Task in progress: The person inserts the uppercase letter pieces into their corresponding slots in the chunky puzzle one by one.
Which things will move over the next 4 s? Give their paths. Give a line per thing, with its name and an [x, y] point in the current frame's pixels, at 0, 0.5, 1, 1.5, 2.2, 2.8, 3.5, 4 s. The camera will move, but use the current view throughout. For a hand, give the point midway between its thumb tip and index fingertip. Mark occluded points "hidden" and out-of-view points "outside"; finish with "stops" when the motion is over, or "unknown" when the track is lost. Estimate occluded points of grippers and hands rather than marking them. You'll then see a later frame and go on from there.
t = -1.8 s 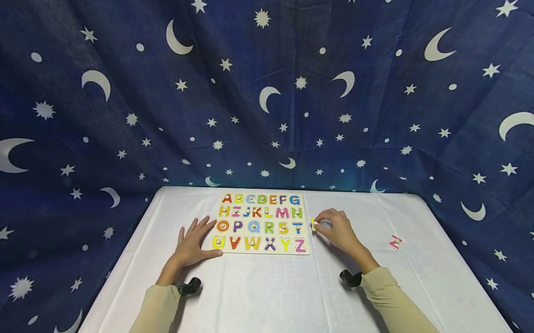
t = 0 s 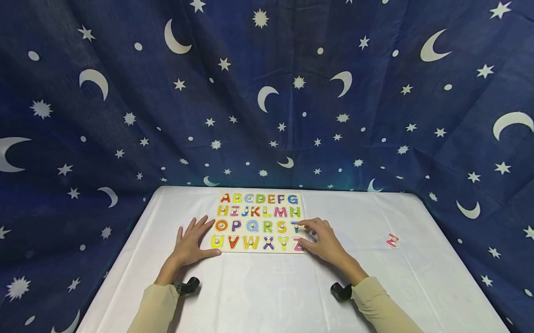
pink letter Z piece: [392, 241] [392, 241] [392, 241] [391, 241] [364, 230] [308, 236] [298, 244] [299, 244]
right hand: [301, 234] [373, 231] [397, 242] [398, 242] [369, 228] [311, 235] [299, 245] [299, 245]

